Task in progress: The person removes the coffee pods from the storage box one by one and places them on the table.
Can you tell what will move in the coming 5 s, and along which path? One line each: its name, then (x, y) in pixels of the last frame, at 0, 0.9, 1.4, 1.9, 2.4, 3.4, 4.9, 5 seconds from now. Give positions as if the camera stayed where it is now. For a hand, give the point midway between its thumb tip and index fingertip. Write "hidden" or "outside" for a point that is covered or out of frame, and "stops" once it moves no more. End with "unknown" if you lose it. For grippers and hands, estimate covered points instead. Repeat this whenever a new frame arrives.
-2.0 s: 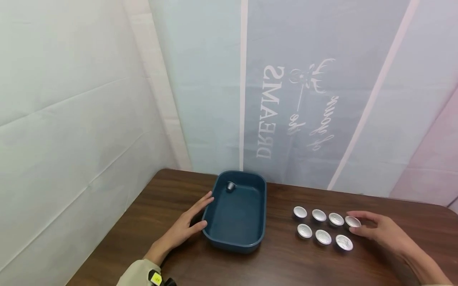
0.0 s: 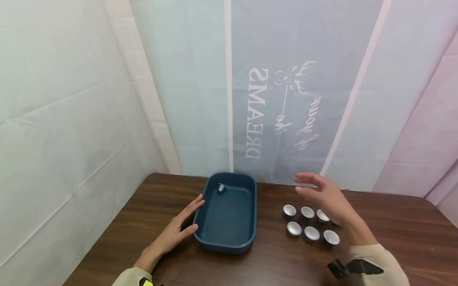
silver coffee pod: (221, 188) (221, 188) (221, 188) (221, 188) (221, 188) (215, 197) (213, 202) (213, 202)
right hand: (301, 184) (244, 176) (225, 172) (220, 178) (224, 186) (217, 199) (212, 206) (213, 206)

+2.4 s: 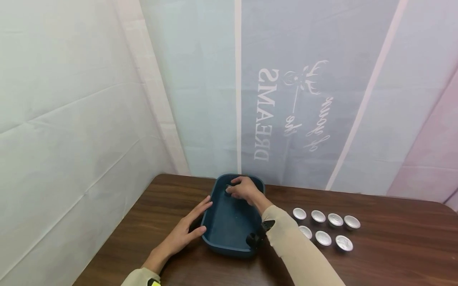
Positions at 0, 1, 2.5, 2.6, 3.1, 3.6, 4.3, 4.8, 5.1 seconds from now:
silver coffee pod: (229, 190) (223, 199) (221, 204) (221, 204) (219, 201) (228, 191) (272, 190) (320, 203) (343, 211)
right hand: (232, 188) (225, 200) (220, 208) (221, 208) (220, 203) (229, 193) (275, 194) (327, 208) (351, 218)

